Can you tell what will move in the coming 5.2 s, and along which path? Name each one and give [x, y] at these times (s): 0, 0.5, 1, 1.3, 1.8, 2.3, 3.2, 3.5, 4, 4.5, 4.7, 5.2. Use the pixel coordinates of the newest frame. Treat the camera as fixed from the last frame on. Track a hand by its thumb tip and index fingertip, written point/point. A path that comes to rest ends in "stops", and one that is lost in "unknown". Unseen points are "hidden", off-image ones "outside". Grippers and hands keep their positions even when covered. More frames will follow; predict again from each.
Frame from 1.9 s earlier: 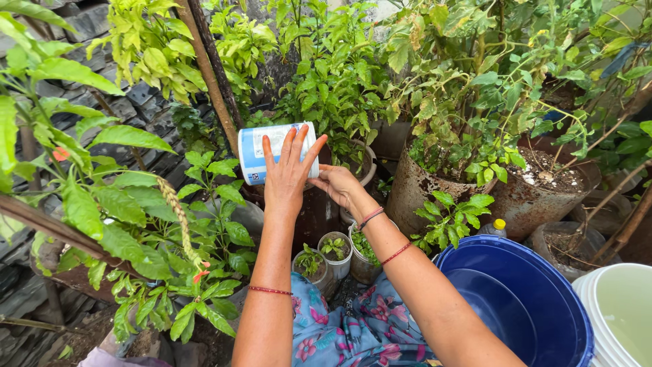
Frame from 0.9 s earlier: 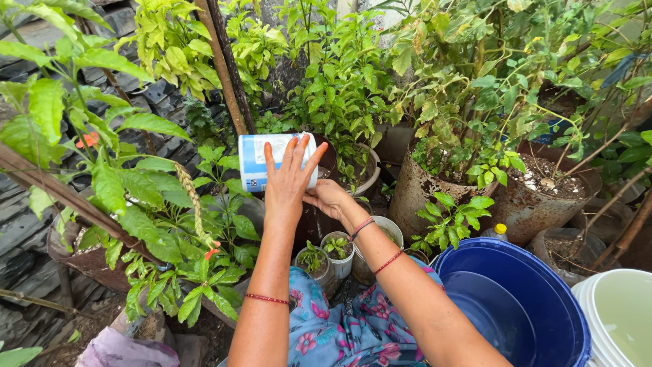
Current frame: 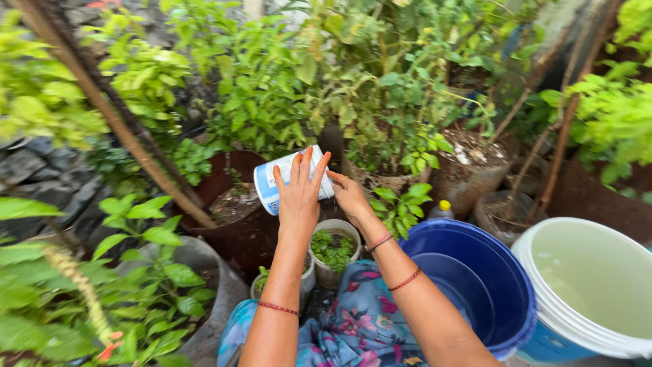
small white and blue plastic tub: [293, 180] [413, 202] [437, 276] [433, 297] [454, 240] [351, 190] [287, 165] [285, 164] [269, 165] [239, 176] [228, 180] [213, 185]
left hand: [303, 195]/[326, 151] [423, 229]/[403, 178] [450, 279]/[437, 234] [440, 295]/[424, 257] [458, 261]/[436, 218] [372, 212]/[357, 171] [298, 185]/[323, 150] [297, 183]/[319, 147] [282, 186]/[304, 148] [261, 194]/[273, 154] [250, 198]/[263, 157] [242, 204]/[249, 160]
right hand: [332, 183]/[326, 173] [415, 217]/[413, 211] [441, 256]/[441, 249] [428, 266]/[430, 265] [442, 230]/[445, 227] [371, 191]/[366, 183] [329, 184]/[321, 169] [326, 180]/[319, 166] [312, 178]/[305, 168] [287, 186]/[277, 177] [277, 190]/[268, 182] [267, 194]/[255, 187]

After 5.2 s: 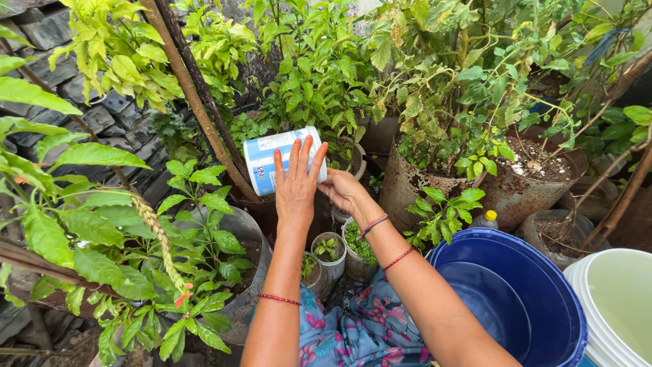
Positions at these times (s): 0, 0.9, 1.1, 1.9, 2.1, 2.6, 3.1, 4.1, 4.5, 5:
small white and blue plastic tub: [284, 161] [318, 151] [338, 147] [397, 160] [414, 171] [446, 200] [479, 291] [496, 218] [406, 178] [356, 158]
left hand: [306, 183]/[323, 142] [333, 174]/[360, 136] [349, 174]/[382, 134] [404, 183]/[442, 152] [423, 190]/[459, 161] [464, 228]/[482, 182] [497, 295]/[483, 244] [502, 259]/[482, 207] [420, 211]/[429, 166] [367, 179]/[404, 151]
right hand: [324, 177]/[312, 168] [351, 169]/[344, 162] [364, 168]/[358, 160] [413, 179]/[406, 169] [432, 191]/[427, 176] [479, 209]/[474, 198] [481, 262]/[482, 260] [486, 217]/[486, 215] [440, 185]/[435, 173] [393, 180]/[388, 167]

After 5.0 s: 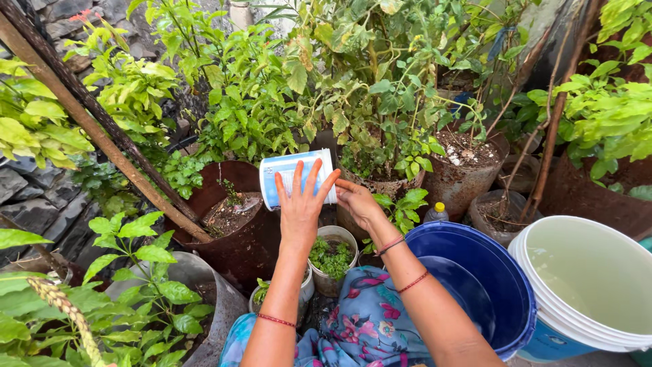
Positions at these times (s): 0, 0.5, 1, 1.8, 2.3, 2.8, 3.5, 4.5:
small white and blue plastic tub: [297, 179] [284, 175] [269, 177] [222, 200] [229, 199] [260, 184] [292, 170] [337, 161]
left hand: [309, 200]/[336, 168] [297, 196]/[323, 163] [285, 200]/[308, 164] [253, 216]/[262, 179] [253, 216]/[268, 177] [279, 203]/[300, 168] [304, 193]/[331, 157] [354, 183]/[380, 154]
right hand: [340, 193]/[334, 181] [326, 189]/[317, 184] [309, 190]/[301, 185] [271, 214]/[261, 211] [276, 209]/[268, 205] [302, 196]/[296, 189] [328, 189]/[322, 180] [361, 184]/[355, 178]

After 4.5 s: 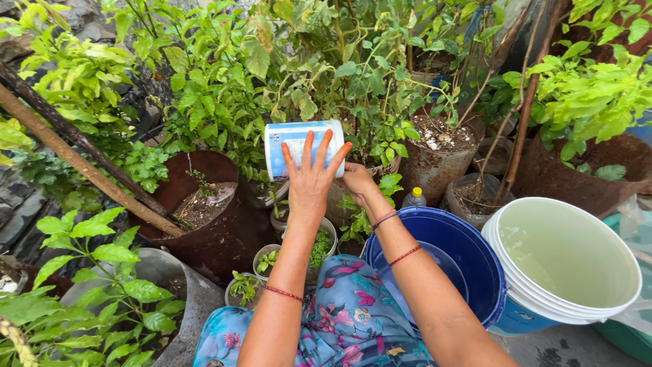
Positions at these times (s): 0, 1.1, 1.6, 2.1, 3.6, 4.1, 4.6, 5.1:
small white and blue plastic tub: [305, 150] [339, 175] [406, 229] [419, 279] [298, 162] [325, 151] [317, 156] [271, 169]
left hand: [324, 172]/[348, 140] [355, 190]/[378, 154] [420, 248]/[407, 199] [427, 288]/[403, 249] [303, 180]/[329, 142] [330, 169]/[358, 129] [320, 174]/[350, 135] [276, 189]/[299, 145]
right hand: [336, 172]/[329, 167] [379, 176]/[374, 165] [411, 222]/[410, 220] [408, 247]/[413, 256] [337, 179]/[329, 172] [364, 167]/[355, 162] [353, 174]/[345, 168] [313, 183]/[304, 179]

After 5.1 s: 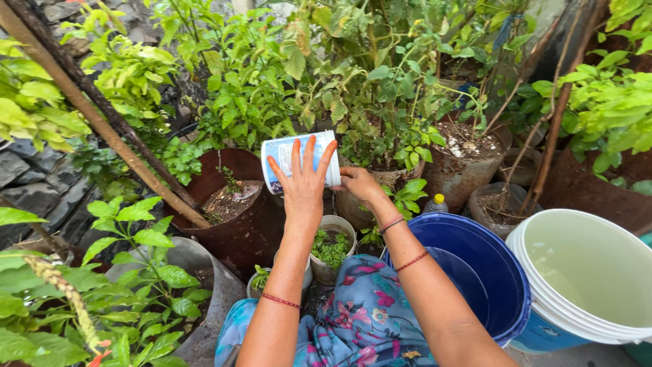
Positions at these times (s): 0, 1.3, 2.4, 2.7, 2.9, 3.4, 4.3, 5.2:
small white and blue plastic tub: [301, 162] [224, 173] [182, 209] [171, 217] [170, 219] [190, 205] [306, 171] [430, 288]
left hand: [306, 180]/[332, 139] [236, 190]/[249, 145] [201, 229]/[206, 176] [192, 236]/[193, 184] [193, 238]/[190, 187] [210, 226]/[215, 175] [313, 188]/[338, 146] [442, 281]/[416, 245]
right hand: [338, 179]/[330, 174] [273, 183]/[266, 180] [231, 213]/[223, 210] [223, 220]/[215, 218] [221, 222]/[214, 221] [235, 214]/[228, 211] [342, 178]/[336, 168] [426, 258]/[429, 265]

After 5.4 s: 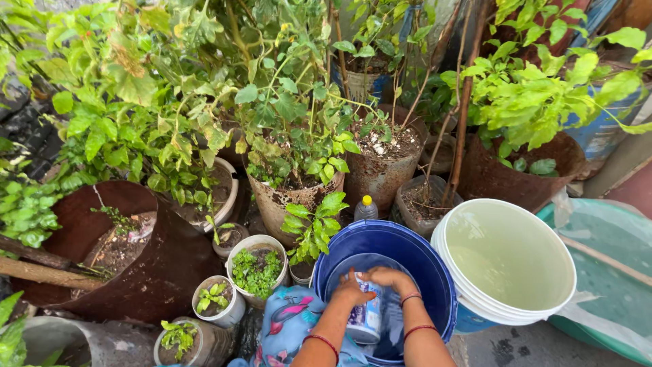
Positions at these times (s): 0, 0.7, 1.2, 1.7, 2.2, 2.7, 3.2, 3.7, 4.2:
small white and blue plastic tub: [365, 308] [373, 271] [238, 251] [48, 220] [1, 118] [13, 103] [16, 102] [17, 88] [19, 86]
left hand: [378, 298]/[349, 263] [384, 290]/[347, 244] [240, 257]/[205, 228] [111, 229]/[48, 170] [37, 124]/[30, 66] [48, 114]/[54, 63] [52, 112]/[59, 61] [55, 103]/[62, 48] [52, 99]/[60, 42]
right hand: [355, 276]/[361, 280] [354, 260]/[364, 255] [223, 261]/[245, 258] [147, 169]/[138, 160] [113, 125]/[102, 113] [126, 121]/[117, 111] [130, 118]/[128, 107] [123, 103]/[117, 92] [128, 102]/[120, 91]

